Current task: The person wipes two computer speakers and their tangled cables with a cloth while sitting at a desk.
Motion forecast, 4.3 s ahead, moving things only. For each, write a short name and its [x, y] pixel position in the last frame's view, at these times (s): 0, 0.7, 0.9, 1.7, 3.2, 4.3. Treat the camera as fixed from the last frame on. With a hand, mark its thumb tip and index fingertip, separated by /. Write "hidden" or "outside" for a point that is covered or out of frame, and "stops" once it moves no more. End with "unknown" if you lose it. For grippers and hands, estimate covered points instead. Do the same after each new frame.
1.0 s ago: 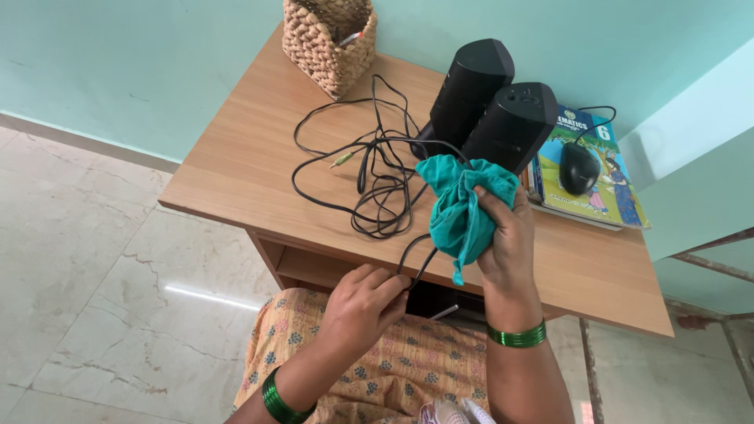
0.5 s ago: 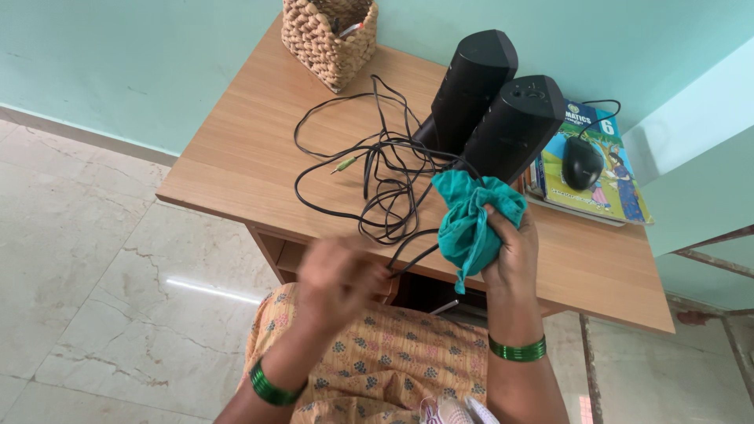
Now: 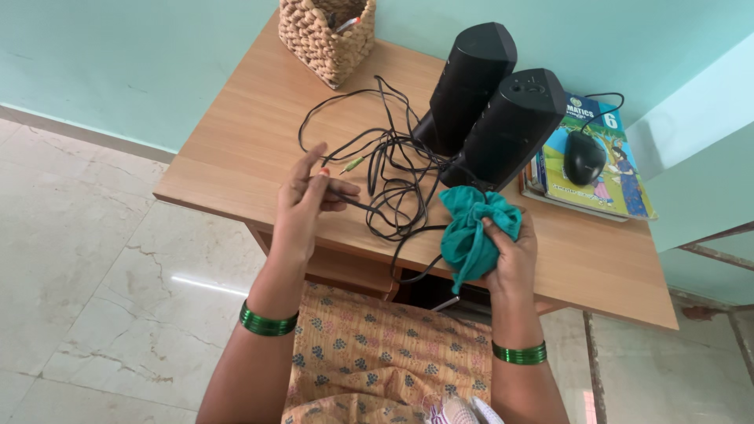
teal cloth: [476, 232] [468, 234] [468, 235] [469, 237] [470, 242] [458, 244]
tangled black speaker cables: [392, 183] [403, 177] [402, 177] [402, 179] [393, 167] [385, 161]
left hand: [319, 170]/[328, 150] [362, 152]/[374, 163] [361, 142]/[376, 159] [348, 154]/[362, 109] [407, 252]/[405, 204] [420, 262]/[421, 242]
right hand: [487, 218]/[499, 209] [478, 224]/[491, 214] [477, 224]/[490, 213] [477, 226]/[493, 215] [479, 232]/[494, 221] [469, 230]/[481, 218]

